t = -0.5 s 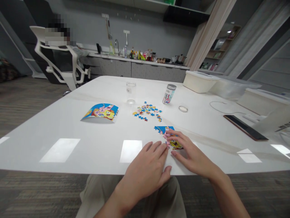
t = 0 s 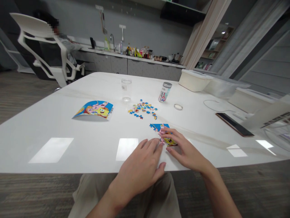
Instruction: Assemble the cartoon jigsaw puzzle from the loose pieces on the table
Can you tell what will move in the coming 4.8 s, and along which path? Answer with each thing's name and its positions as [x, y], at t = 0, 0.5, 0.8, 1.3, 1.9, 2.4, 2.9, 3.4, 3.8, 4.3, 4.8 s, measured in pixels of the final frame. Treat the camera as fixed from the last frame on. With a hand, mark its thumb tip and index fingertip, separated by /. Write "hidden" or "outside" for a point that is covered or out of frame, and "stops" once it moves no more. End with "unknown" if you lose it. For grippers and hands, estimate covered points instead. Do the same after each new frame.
pink jigsaw piece: [162, 142] [161, 141] [162, 141] [157, 138] [158, 138] [159, 138] [158, 139] [158, 139] [158, 139] [161, 140] [160, 140]
left hand: [165, 163]/[165, 147] [164, 162]/[165, 148] [165, 163]/[165, 147] [161, 159]/[162, 143] [160, 159]/[161, 142] [161, 159]/[162, 144] [161, 159]/[163, 145] [163, 160]/[163, 144] [163, 160]/[163, 144] [161, 159]/[164, 147] [161, 158]/[164, 149]
right hand: [168, 148]/[160, 137] [168, 146]/[161, 136] [168, 144]/[164, 138] [169, 144]/[165, 138] [169, 143]/[165, 138] [169, 143]/[165, 137] [169, 143]/[164, 137] [168, 143]/[165, 139] [168, 143]/[164, 139] [169, 140]/[165, 139] [170, 140]/[165, 138]

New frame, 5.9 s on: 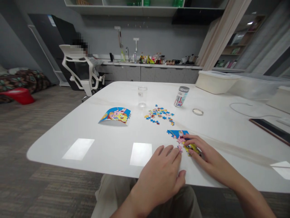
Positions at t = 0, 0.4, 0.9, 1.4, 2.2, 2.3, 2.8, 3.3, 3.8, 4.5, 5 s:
left hand: [186, 172]/[184, 156] [185, 171]/[184, 156] [183, 170]/[184, 156] [183, 169]/[187, 156] [182, 169]/[182, 152] [182, 168]/[181, 154] [182, 168]/[184, 158] [182, 169]/[184, 157] [182, 168]/[185, 155] stops
right hand: [188, 150]/[183, 147] [188, 150]/[184, 147] [189, 150]/[183, 146] [189, 153]/[180, 146] [191, 154]/[186, 153] [191, 151]/[187, 152] [189, 152]/[182, 149] [189, 155]/[181, 148] [190, 154]/[182, 146] [189, 152]/[181, 143] [190, 154]/[180, 143]

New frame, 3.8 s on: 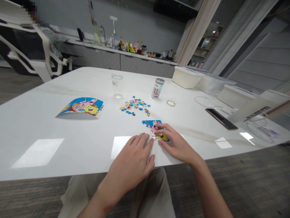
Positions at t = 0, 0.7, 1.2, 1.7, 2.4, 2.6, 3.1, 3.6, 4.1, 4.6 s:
pink jigsaw piece: [154, 137] [154, 136] [153, 136] [152, 135] [152, 137] [152, 139] [150, 137] [149, 135] [149, 132] [150, 133]
left hand: [152, 155]/[156, 143] [153, 153]/[156, 142] [153, 153]/[154, 141] [153, 153]/[153, 140] [153, 155]/[155, 142] [151, 153]/[152, 144] [140, 129]/[140, 130] [147, 140]/[148, 141] [143, 139]/[147, 140] [144, 138]/[147, 139]

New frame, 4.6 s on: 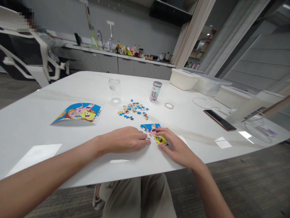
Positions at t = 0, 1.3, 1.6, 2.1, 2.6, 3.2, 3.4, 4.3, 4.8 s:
left hand: [143, 144]/[146, 145] [143, 144]/[148, 146] [142, 144]/[146, 146] [142, 145]/[147, 146] [142, 145]/[147, 146] [143, 143]/[146, 144] [143, 143]/[146, 144] [139, 142]/[137, 143] [139, 142]/[146, 140]

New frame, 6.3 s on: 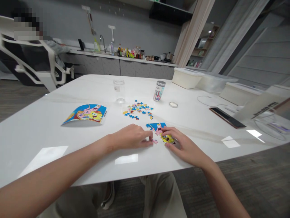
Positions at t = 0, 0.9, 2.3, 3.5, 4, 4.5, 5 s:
pink jigsaw piece: [155, 142] [155, 141] [155, 141] [139, 125] [140, 122] stops
left hand: [151, 142]/[149, 141] [149, 141]/[152, 141] [149, 139]/[152, 140] [135, 123]/[136, 125] [137, 120]/[137, 123] stops
right hand: [167, 143]/[161, 137] [167, 144]/[161, 137] [166, 143]/[160, 135] [149, 109]/[148, 107] [149, 111]/[148, 110] stops

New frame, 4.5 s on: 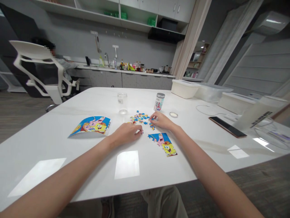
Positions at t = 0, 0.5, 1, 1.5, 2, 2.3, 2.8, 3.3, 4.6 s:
small multicolored jigsaw piece: hidden hidden hidden hidden hidden [127, 124] [128, 122] [132, 121] [142, 119]
left hand: [140, 132]/[140, 133] [140, 132]/[141, 133] [141, 133]/[142, 133] [140, 133]/[141, 133] [142, 135]/[143, 135] [124, 120]/[124, 120] [128, 120]/[128, 120] [131, 121]/[133, 121] [143, 119]/[140, 119]
right hand: [151, 121]/[150, 121] [152, 122]/[150, 122] [151, 122]/[151, 122] [152, 122]/[150, 123] [152, 122]/[149, 121] [153, 121]/[151, 122] [152, 123]/[151, 123] [150, 124]/[148, 124] [142, 120]/[143, 120]

